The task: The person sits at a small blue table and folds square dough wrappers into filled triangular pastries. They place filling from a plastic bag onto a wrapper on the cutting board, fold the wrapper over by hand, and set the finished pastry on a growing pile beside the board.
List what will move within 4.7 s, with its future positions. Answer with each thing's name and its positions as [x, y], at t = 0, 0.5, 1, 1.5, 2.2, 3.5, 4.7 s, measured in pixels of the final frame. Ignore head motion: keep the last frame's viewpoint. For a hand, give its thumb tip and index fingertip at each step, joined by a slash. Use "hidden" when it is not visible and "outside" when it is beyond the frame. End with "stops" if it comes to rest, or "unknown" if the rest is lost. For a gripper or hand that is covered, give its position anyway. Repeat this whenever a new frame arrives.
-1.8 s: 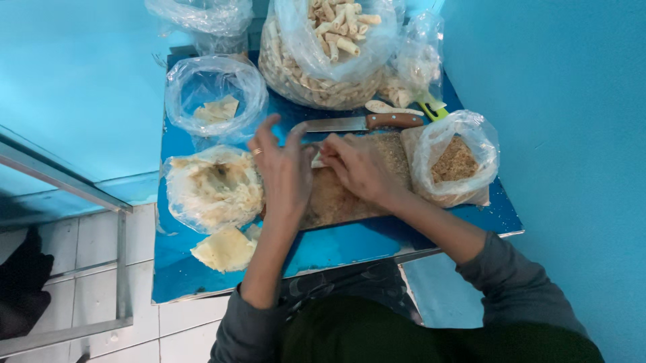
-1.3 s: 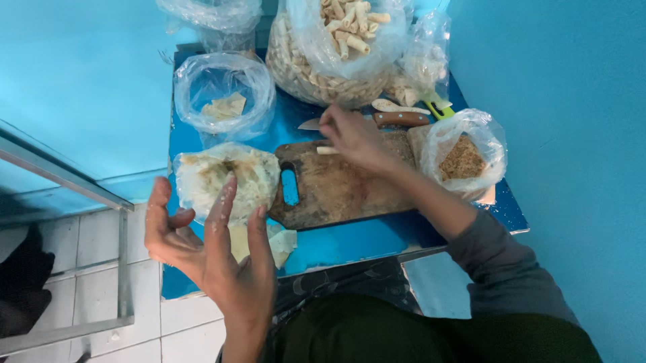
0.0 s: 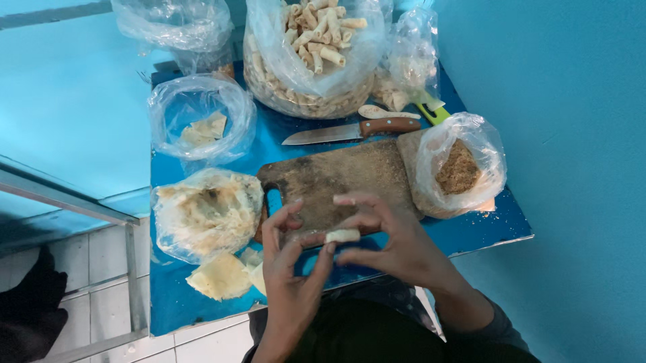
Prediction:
small rolled pastry: [343, 236] [334, 233] [318, 154] hidden hidden hidden hidden
stack of pale dough wrappers: [220, 276] [220, 276] [220, 276] [220, 276] [227, 259] [317, 181] [479, 209]
left hand: [330, 250]/[324, 238] [332, 245]/[324, 232] [307, 178]/[299, 161] [286, 54]/[279, 21] [225, 272]/[205, 270] [283, 267]/[272, 255] [244, 278]/[214, 265]
right hand: [345, 259]/[341, 201] [342, 242]/[341, 206] [337, 226]/[339, 193] [352, 228]/[354, 207] [340, 231]/[338, 219] [320, 183]/[310, 160] [493, 217]/[494, 200]

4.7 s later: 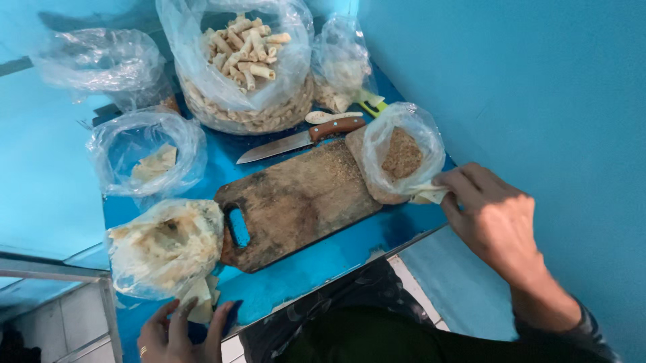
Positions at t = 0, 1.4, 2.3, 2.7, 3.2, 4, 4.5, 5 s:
stack of pale dough wrappers: [429, 194] [279, 242] [255, 286] [266, 276] [270, 260] [249, 293] [238, 284] [183, 331]
thin dough wrapper piece: hidden hidden [304, 167] [283, 216] stops
left hand: [225, 310]/[191, 303] [271, 261]/[290, 253] [248, 292]/[245, 282] [253, 292]/[259, 277] [275, 277]/[281, 264] [248, 294]/[241, 290] [236, 292]/[221, 276] [167, 344]/[156, 338]
right hand: [444, 198]/[441, 183] [299, 251]/[288, 229] [327, 185]/[324, 170] [307, 223]/[294, 194] [291, 268]/[284, 257] [343, 225]/[332, 216] [334, 239]/[326, 213] [334, 231]/[328, 203]

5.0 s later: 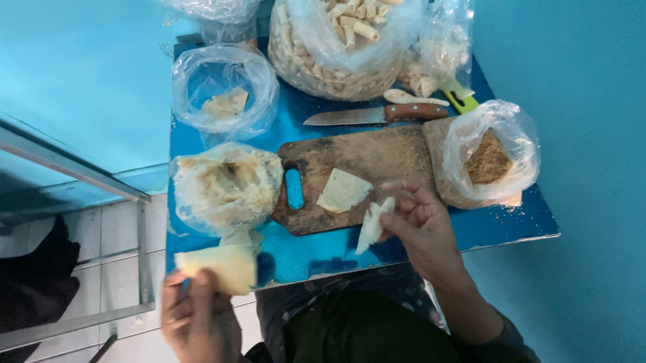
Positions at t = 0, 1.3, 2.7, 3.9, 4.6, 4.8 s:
stack of pale dough wrappers: [218, 269] [272, 244] [342, 231] [356, 237] [259, 239] [267, 234]
thin dough wrapper piece: hidden hidden hidden hidden [388, 232] [367, 224]
left hand: [202, 277]/[192, 268] [254, 255]/[246, 232] [326, 249]/[321, 218] [348, 260]/[337, 248] [271, 249]/[252, 235] [280, 242]/[258, 228]
right hand: [384, 216]/[385, 187] [439, 14]/outside [350, 234]/[347, 222] [368, 254]/[365, 242] [411, 225]/[391, 201] [383, 231]/[382, 217]

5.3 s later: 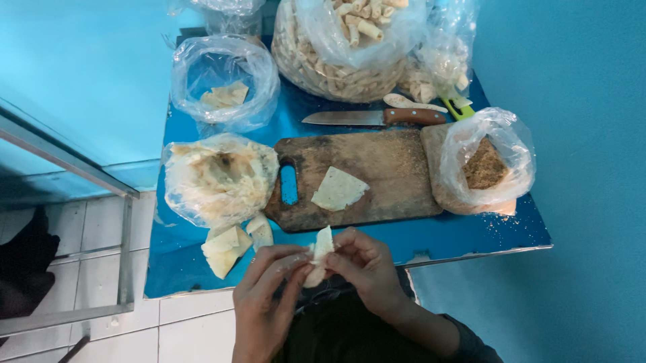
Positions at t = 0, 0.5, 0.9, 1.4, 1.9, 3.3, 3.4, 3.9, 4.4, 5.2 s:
thin dough wrapper piece: [338, 190] [338, 190] [338, 190] [338, 190] [350, 187] [340, 163] [340, 158] [336, 147] [333, 158] [338, 160]
thin dough wrapper piece: [321, 254] [357, 235] [404, 201] [354, 138] [360, 150] [413, 235] [406, 229] [335, 188] [371, 164] [331, 188]
small crumpled dough wrapper piece: hidden [300, 276] [246, 235] hidden hidden hidden hidden hidden hidden hidden
left hand: [309, 271]/[306, 256] [289, 276]/[285, 269] [247, 244]/[238, 228] [296, 239]/[293, 220] [334, 205]/[334, 196] [327, 144]/[336, 136] [330, 132]/[343, 126] [312, 140]/[321, 137] [311, 168]/[315, 170] [316, 182]/[317, 168]
right hand: [331, 259]/[329, 251] [383, 231]/[372, 213] [411, 205]/[416, 182] [368, 145]/[370, 137] [370, 141]/[370, 137] [434, 237]/[435, 228] [431, 226]/[432, 218] [350, 213]/[338, 197] [385, 159]/[384, 149] [348, 213]/[332, 191]

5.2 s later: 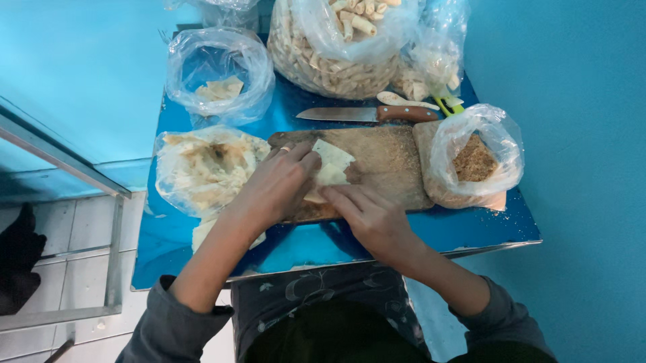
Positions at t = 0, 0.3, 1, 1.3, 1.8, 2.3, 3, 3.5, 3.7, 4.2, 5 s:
thin dough wrapper piece: [325, 186] [334, 190] [354, 185] stops
left hand: [310, 181]/[311, 167] [303, 195]/[316, 171] [376, 218]/[344, 192] [382, 221]/[353, 198] [379, 220]/[354, 193] [370, 215]/[346, 188] [363, 210]/[342, 188] [366, 211]/[339, 188] [365, 211]/[336, 188] [364, 209]/[338, 183] [369, 217]/[333, 176]
right hand: [342, 211]/[326, 189] [366, 201]/[355, 180] [320, 163]/[291, 152] [312, 181]/[275, 165] [313, 181]/[284, 181] [302, 167]/[272, 168] [294, 161]/[269, 152] [299, 151]/[265, 149] [301, 162]/[262, 158] [291, 169]/[267, 170] [358, 146]/[323, 133]

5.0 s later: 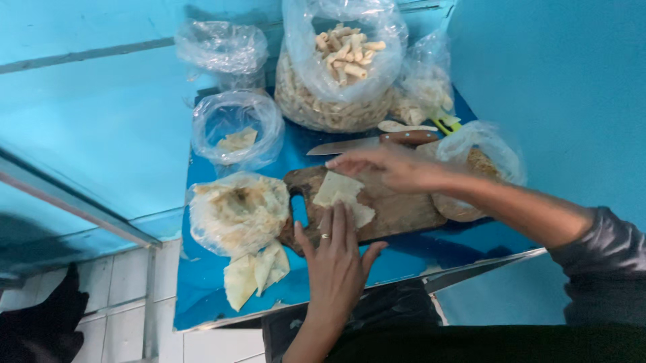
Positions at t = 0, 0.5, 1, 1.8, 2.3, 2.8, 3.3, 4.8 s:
left hand: [383, 243]/[343, 207] [374, 240]/[333, 204] [378, 243]/[336, 208] [387, 228]/[349, 201] [383, 232]/[340, 199] [372, 221]/[329, 189] [370, 219]/[327, 187] [317, 235]/[306, 232]
right hand: [363, 176]/[329, 169] [363, 208]/[336, 198] [348, 183]/[317, 163] [324, 191]/[308, 192] [364, 226]/[339, 183] [354, 170]/[341, 147] [417, 216]/[387, 197] [468, 184]/[462, 158]

